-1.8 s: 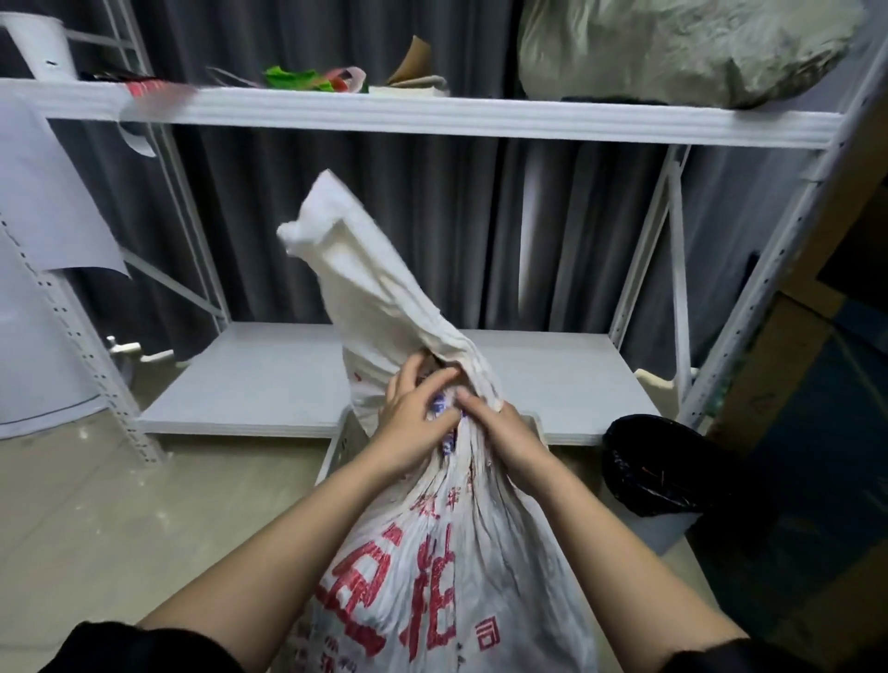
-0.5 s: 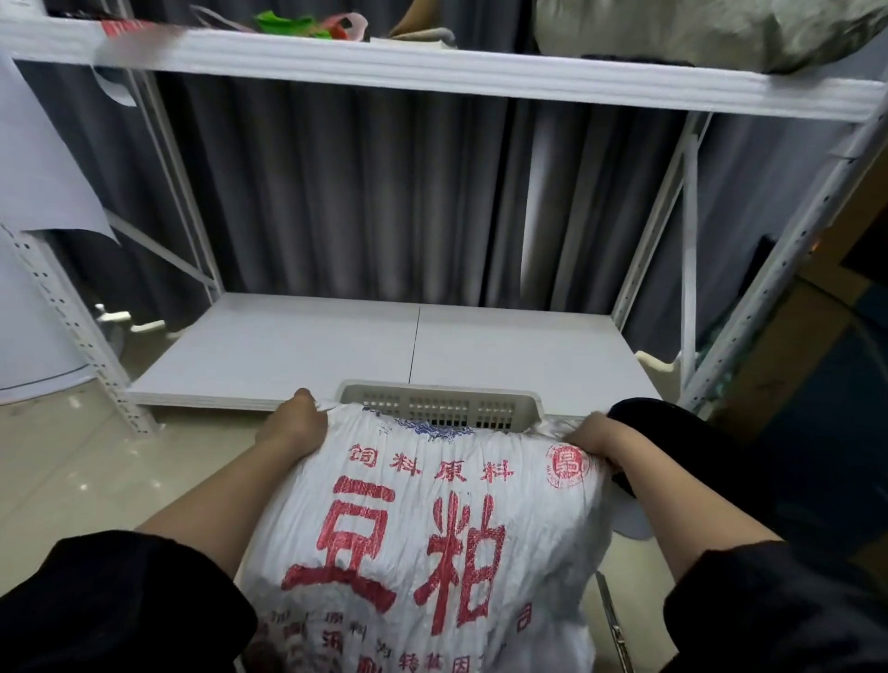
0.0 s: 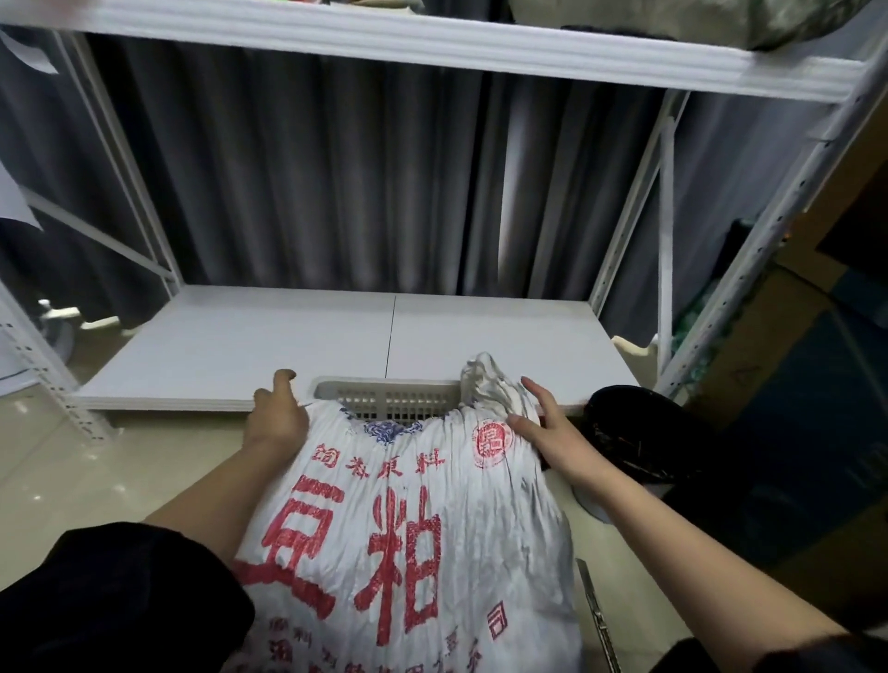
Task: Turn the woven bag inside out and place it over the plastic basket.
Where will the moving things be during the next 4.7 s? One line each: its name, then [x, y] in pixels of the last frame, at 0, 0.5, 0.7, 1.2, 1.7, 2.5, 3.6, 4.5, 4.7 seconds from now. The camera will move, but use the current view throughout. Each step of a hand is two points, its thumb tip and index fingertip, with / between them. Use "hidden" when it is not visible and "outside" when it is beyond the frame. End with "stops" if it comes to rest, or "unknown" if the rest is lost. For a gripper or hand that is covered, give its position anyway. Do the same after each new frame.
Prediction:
white woven bag with red print: [409, 534] [410, 553] [409, 555] [414, 588] [418, 590] [412, 632] [439, 564] [410, 431] [411, 418]
left hand: [291, 404]/[290, 378] [333, 410]/[336, 394] [401, 439]/[386, 388] [407, 492]/[416, 484] [421, 427]/[411, 435] [453, 590]/[419, 499] [423, 339]/[424, 357] [337, 419]/[337, 341] [330, 295]/[326, 292]
right hand: [504, 415]/[513, 382] [526, 439]/[527, 451] [520, 405]/[519, 411] [512, 419]/[523, 394] [417, 634]/[450, 619] [467, 413]/[458, 427] [369, 615]/[414, 562] [473, 286]/[486, 302] [462, 270]/[489, 281]

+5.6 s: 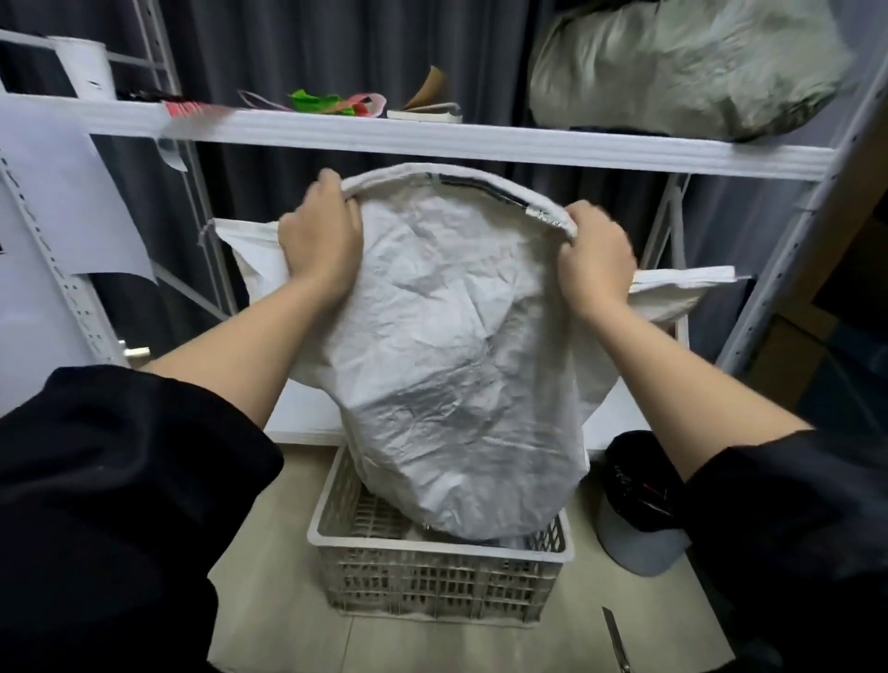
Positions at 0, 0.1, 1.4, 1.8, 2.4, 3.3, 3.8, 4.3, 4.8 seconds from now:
white woven bag with red print: [451, 347] [449, 365] [444, 418] [456, 353] [449, 435] [447, 444] [447, 439] [453, 377] [454, 370]
left hand: [343, 202]/[335, 204] [342, 222]/[339, 222] [395, 353]/[395, 349] [381, 224]/[375, 191] [394, 374]/[419, 329] [403, 376]/[415, 348] [391, 371]/[393, 362] [374, 262]/[377, 256] [402, 276]/[397, 246]
right hand: [572, 243]/[558, 225] [571, 241]/[558, 236] [530, 349]/[525, 341] [560, 241]/[570, 236] [545, 358]/[557, 376] [490, 460]/[513, 388] [517, 381]/[513, 380] [545, 273]/[534, 278] [557, 269]/[546, 266]

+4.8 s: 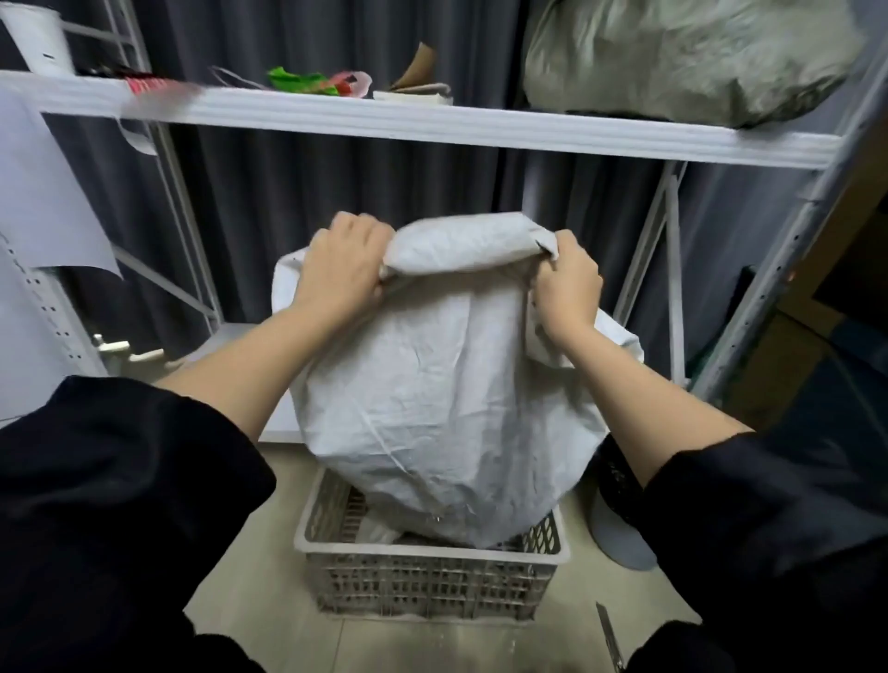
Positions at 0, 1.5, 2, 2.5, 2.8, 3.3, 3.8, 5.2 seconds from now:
white woven bag with red print: [447, 375] [441, 424] [444, 376] [449, 392] [448, 403] [457, 426] [446, 443] [459, 358]
left hand: [390, 273]/[385, 241] [386, 336]/[392, 317] [369, 250]/[374, 235] [406, 315]/[399, 292] [433, 342]/[418, 295] [415, 352]/[412, 341] [430, 348]/[430, 340] [350, 223]/[344, 201]
right hand: [556, 267]/[545, 263] [496, 350]/[496, 348] [511, 282]/[520, 275] [519, 280]/[519, 270] [516, 316]/[513, 290] [493, 340]/[480, 315] [502, 409]/[503, 380] [570, 237]/[562, 225]

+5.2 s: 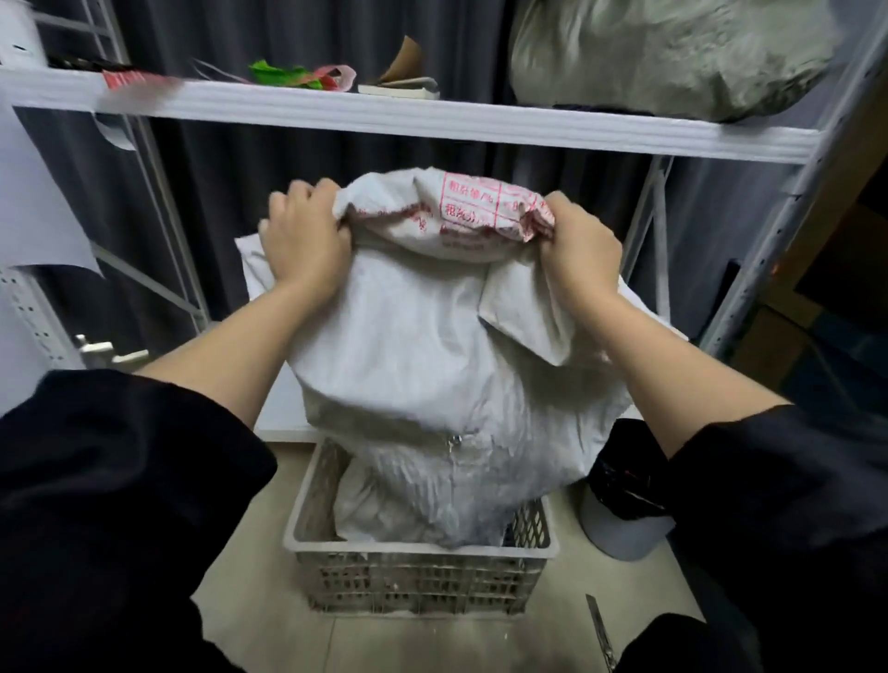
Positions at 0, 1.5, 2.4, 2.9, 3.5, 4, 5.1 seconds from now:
white woven bag with red print: [444, 354] [441, 400] [437, 369] [445, 386] [454, 410] [438, 404] [430, 368]
left hand: [332, 219]/[326, 196] [332, 301]/[344, 285] [340, 249]/[336, 232] [357, 290]/[343, 270] [426, 370]/[404, 305] [367, 317]/[375, 304] [333, 264]/[340, 245]
right hand: [554, 231]/[547, 219] [467, 366]/[494, 273] [525, 257]/[519, 228] [519, 284]/[518, 257] [509, 304]/[509, 280] [492, 369]/[500, 276] [530, 280]/[524, 250]

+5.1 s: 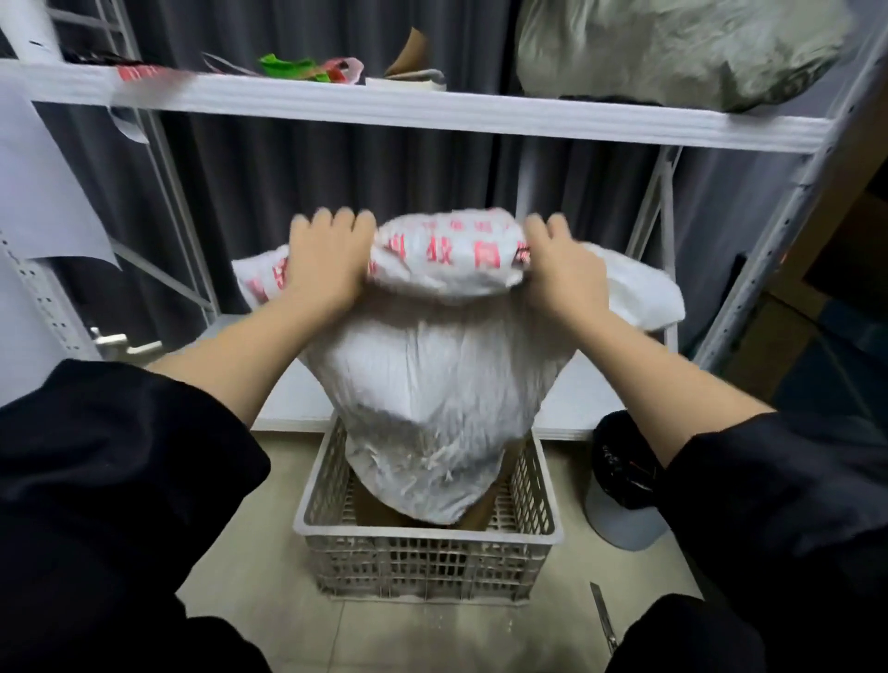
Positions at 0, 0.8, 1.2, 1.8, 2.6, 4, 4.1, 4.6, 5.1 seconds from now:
white woven bag with red print: [437, 354] [445, 373] [444, 391] [444, 394] [447, 307] [451, 364] [463, 357] [508, 283] [453, 249]
large taped cardboard box with shipping label: hidden hidden hidden hidden hidden hidden [335, 505] [380, 487] [382, 476]
medium taped cardboard box: hidden hidden hidden hidden hidden hidden hidden [480, 440] [455, 426]
left hand: [342, 252]/[349, 234] [391, 291]/[385, 280] [395, 380]/[389, 280] [396, 303]/[393, 302] [371, 196]/[371, 185] [398, 259]/[394, 249] [405, 241]/[409, 232] [439, 172]/[448, 152] [425, 239]/[445, 124]
right hand: [536, 268]/[530, 238] [557, 295]/[546, 270] [518, 335]/[512, 299] [492, 387]/[508, 323] [544, 238]/[548, 173] [539, 287]/[547, 243] [558, 264]/[570, 221] [634, 206]/[655, 155] [552, 223]/[565, 172]

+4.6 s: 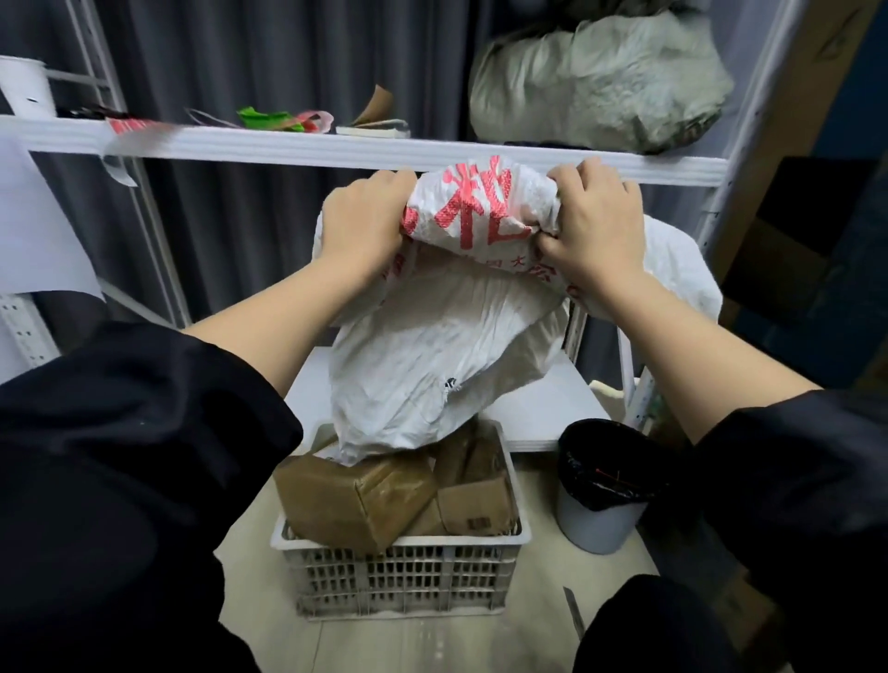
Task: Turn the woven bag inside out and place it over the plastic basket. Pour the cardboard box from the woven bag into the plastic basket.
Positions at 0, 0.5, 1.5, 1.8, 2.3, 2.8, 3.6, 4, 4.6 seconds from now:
white woven bag with red print: [458, 298] [410, 271] [247, 321] [239, 388] [249, 469] [254, 525] [249, 456] stops
small cardboard box with green stripe: hidden [447, 400] [447, 400] [447, 400] [447, 400] [446, 394] [455, 402] [463, 405] [470, 401]
medium taped cardboard box: [451, 451] [427, 439] stops
left hand: [392, 208]/[399, 193] [382, 262]/[393, 172] [215, 276]/[221, 236] [202, 341]/[204, 309] [238, 408]/[225, 387] [278, 439]/[239, 448] [440, 408]/[427, 401] [449, 391]/[445, 407] [446, 398]/[440, 403]
right hand: [549, 232]/[562, 193] [485, 247]/[492, 206] [369, 287]/[367, 235] [387, 329]/[383, 291] [429, 385]/[430, 377] [433, 405]/[436, 403] [469, 404]/[485, 406] [469, 395]/[479, 405] [495, 389]/[491, 388]

